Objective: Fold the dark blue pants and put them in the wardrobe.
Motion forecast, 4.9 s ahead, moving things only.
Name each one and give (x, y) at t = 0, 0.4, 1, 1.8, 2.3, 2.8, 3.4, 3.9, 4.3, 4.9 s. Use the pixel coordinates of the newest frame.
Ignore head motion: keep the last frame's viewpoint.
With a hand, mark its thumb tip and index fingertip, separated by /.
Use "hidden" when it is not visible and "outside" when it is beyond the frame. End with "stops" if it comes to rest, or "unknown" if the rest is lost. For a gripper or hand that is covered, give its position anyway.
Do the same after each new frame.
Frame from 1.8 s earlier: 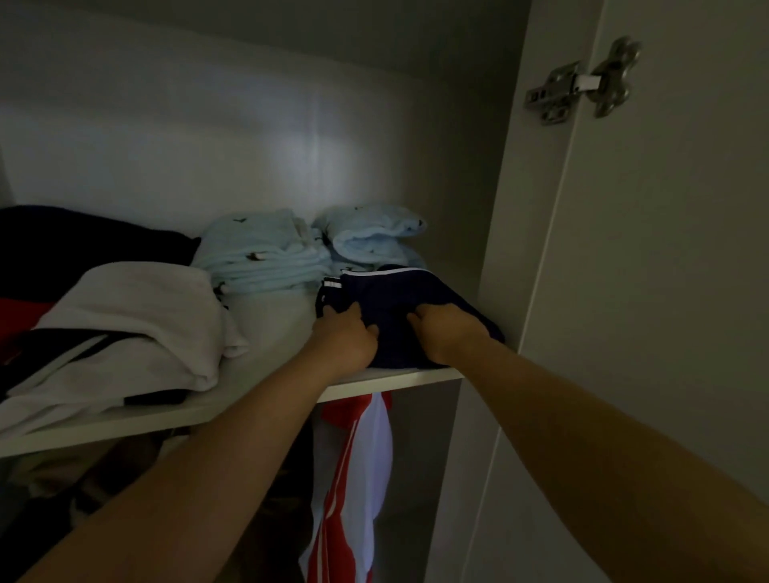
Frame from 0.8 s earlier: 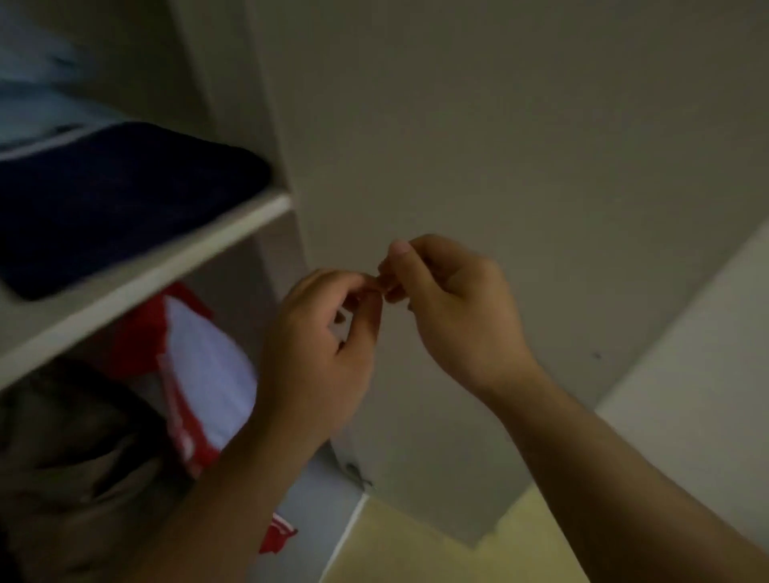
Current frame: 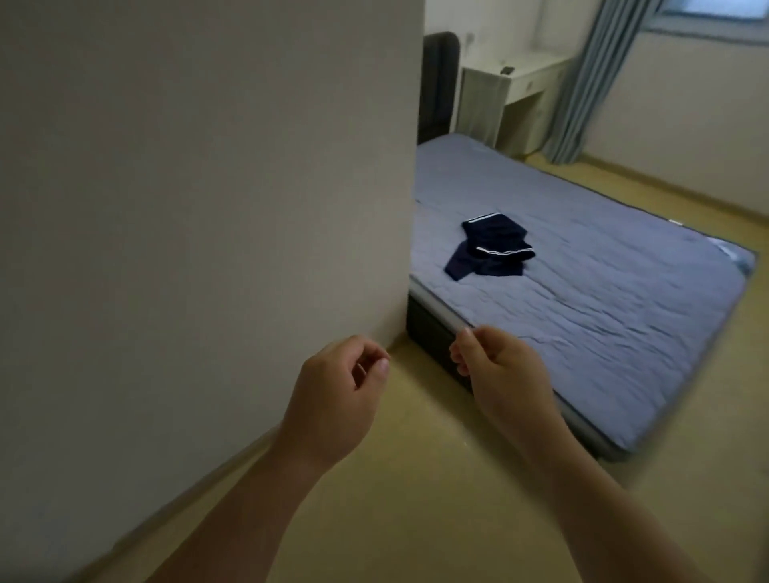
dark blue pants with white stripes: (493, 246) (493, 246) (493, 246) (493, 246) (493, 245) (494, 238) (487, 222) (511, 194) (524, 194) (540, 171)
left hand: (389, 359)/(393, 365) (463, 257)/(467, 257) (474, 182)/(474, 183) (458, 214)/(458, 213) (454, 225)/(455, 227) (459, 234)/(461, 235) (489, 200)/(496, 208) (521, 143)/(528, 144) (506, 144)/(524, 150) (549, 97)/(553, 102)
right hand: (465, 328)/(456, 355) (508, 248)/(501, 262) (502, 199)/(499, 209) (471, 253)/(470, 260) (475, 259)/(479, 264) (494, 250)/(490, 255) (493, 196)/(492, 196) (570, 179)/(543, 198) (549, 140)/(542, 140) (557, 113)/(558, 127)

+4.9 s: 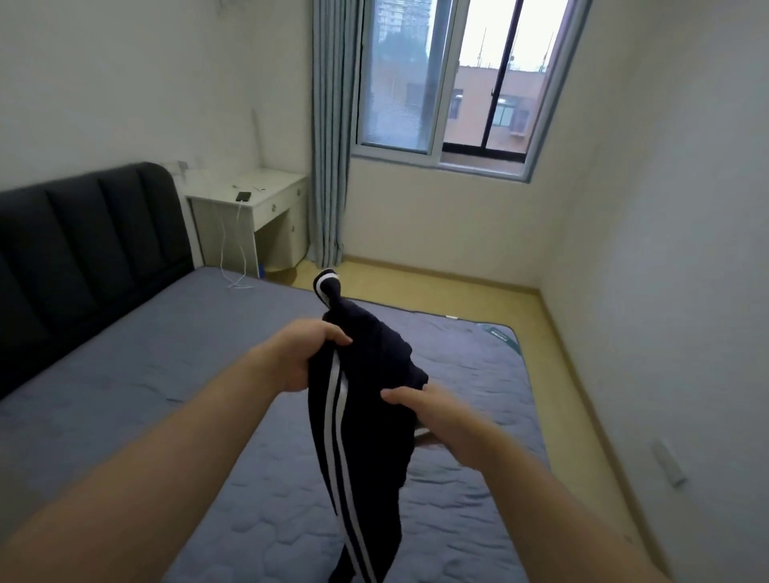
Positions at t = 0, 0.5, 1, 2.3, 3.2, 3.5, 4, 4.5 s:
dark blue pants with white stripes: (364, 421) (374, 361) (391, 365) (399, 339) (430, 342) (441, 344) (449, 342) (523, 332)
left hand: (346, 347)/(354, 347) (387, 320)/(423, 278) (368, 152)/(380, 169) (379, 178)/(404, 166) (442, 235)/(447, 197) (455, 206)/(453, 204) (452, 215)/(459, 214) (541, 216)/(539, 234)
right hand: (379, 393)/(383, 398) (427, 316)/(423, 235) (434, 335)/(434, 293) (452, 255)/(399, 260) (472, 199)/(510, 207) (485, 220)/(509, 222) (519, 240)/(511, 233) (601, 248)/(572, 246)

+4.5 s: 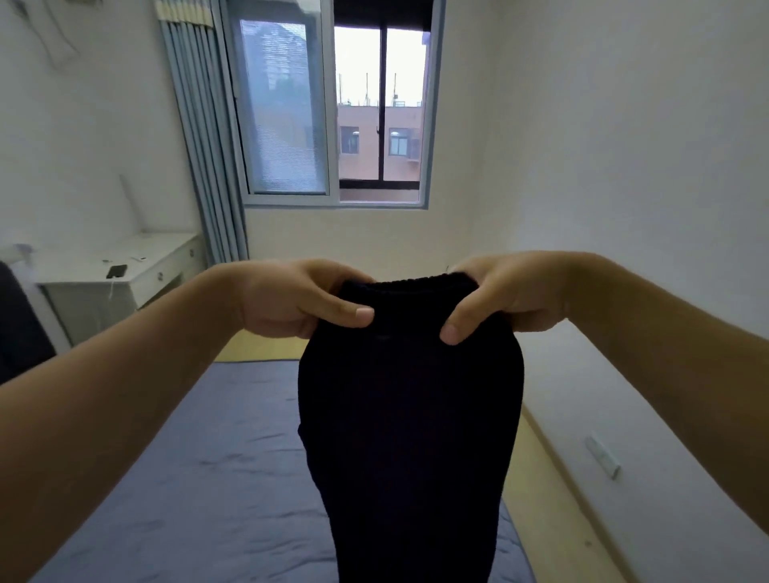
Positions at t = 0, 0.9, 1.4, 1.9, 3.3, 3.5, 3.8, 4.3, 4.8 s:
dark blue pants with white stripes: (412, 421) (426, 279) (411, 458) outside outside outside outside outside outside
left hand: (371, 319)/(389, 323) (406, 199)/(401, 185) (388, 453)/(383, 434) outside outside outside outside outside outside/(407, 577)
right hand: (451, 342)/(427, 335) (448, 207)/(452, 188) (436, 457)/(432, 433) outside outside outside outside outside/(407, 569) (415, 557)/(417, 539)

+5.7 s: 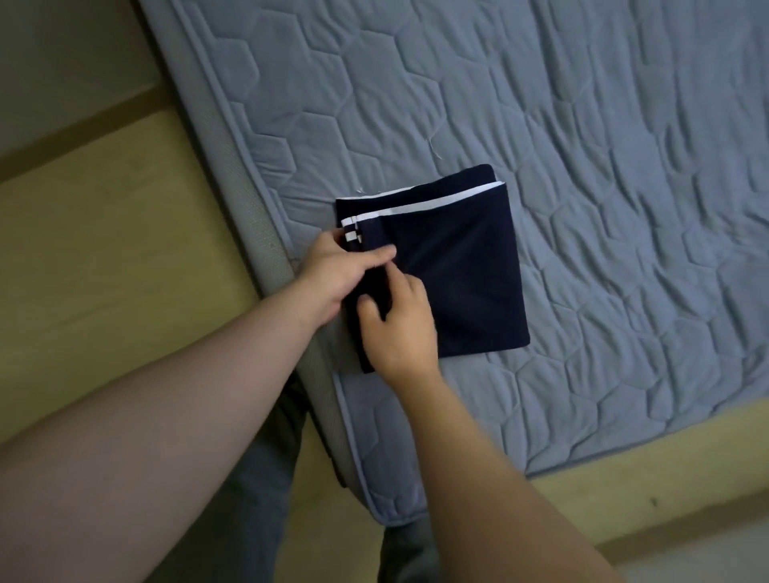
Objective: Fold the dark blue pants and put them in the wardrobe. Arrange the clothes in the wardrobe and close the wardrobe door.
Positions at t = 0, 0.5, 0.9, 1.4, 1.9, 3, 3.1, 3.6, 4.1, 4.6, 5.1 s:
dark blue pants with white stripes: (439, 267) (434, 266) (397, 298) hidden hidden hidden hidden hidden hidden hidden hidden
left hand: (394, 246)/(367, 239) (399, 247)/(386, 254) (400, 238)/(374, 253) unknown
right hand: (361, 295)/(386, 254) (394, 316)/(377, 329) (427, 356)/(400, 352) unknown

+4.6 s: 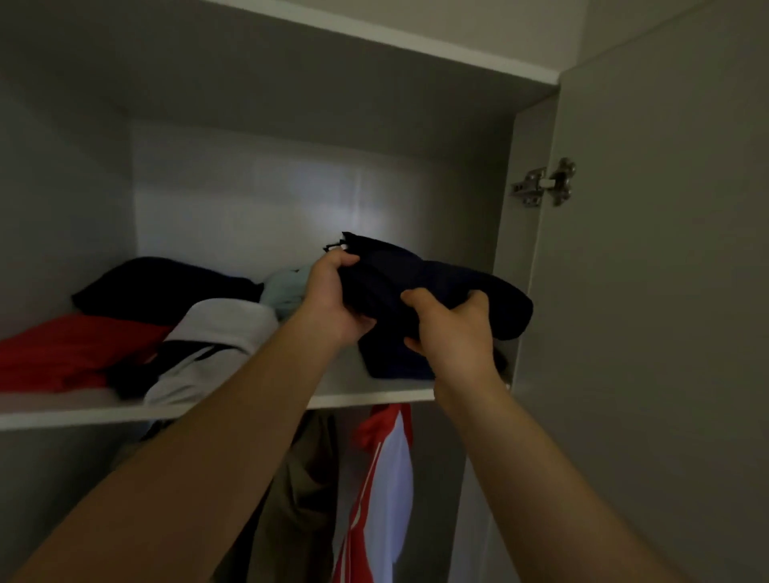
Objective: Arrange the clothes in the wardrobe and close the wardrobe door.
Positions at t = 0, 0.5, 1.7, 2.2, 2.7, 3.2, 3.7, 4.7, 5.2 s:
dark blue pants with white stripes: (415, 295) (433, 340) (409, 350) stops
white garment with dark trim: (207, 351) (207, 351) (237, 350) (240, 366) (244, 364) (224, 331) (52, 343) (127, 316) (127, 316)
left hand: (364, 260)/(384, 263) (388, 314)/(379, 314) (238, 360)/(229, 335) (215, 347)/(189, 354) (227, 336)/(214, 343) (210, 287)/(205, 297) (51, 273)/(41, 248) (380, 261)/(374, 273) unknown
right hand: (406, 288)/(438, 283) (410, 317)/(421, 348) (251, 322)/(257, 328) (265, 333)/(270, 336) (278, 339)/(279, 338) (258, 304)/(255, 302) (90, 311)/(93, 316) unknown

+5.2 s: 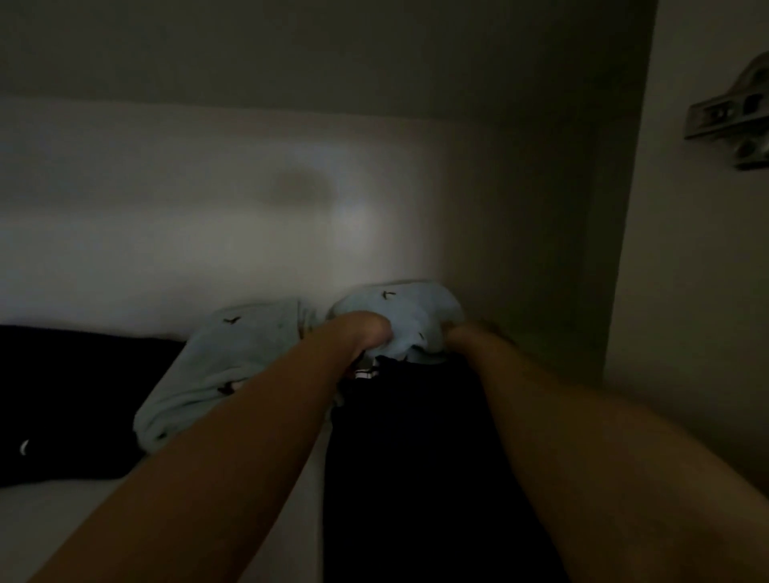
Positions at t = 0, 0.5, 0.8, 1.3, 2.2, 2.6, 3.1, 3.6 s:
dark blue pants with white stripes: (427, 475) (427, 475) (427, 475) (427, 475) (427, 475) (486, 480) (394, 510) outside
light blue fleece garment: (408, 318) (408, 321) (389, 281) (252, 284) (245, 301) (227, 303) stops

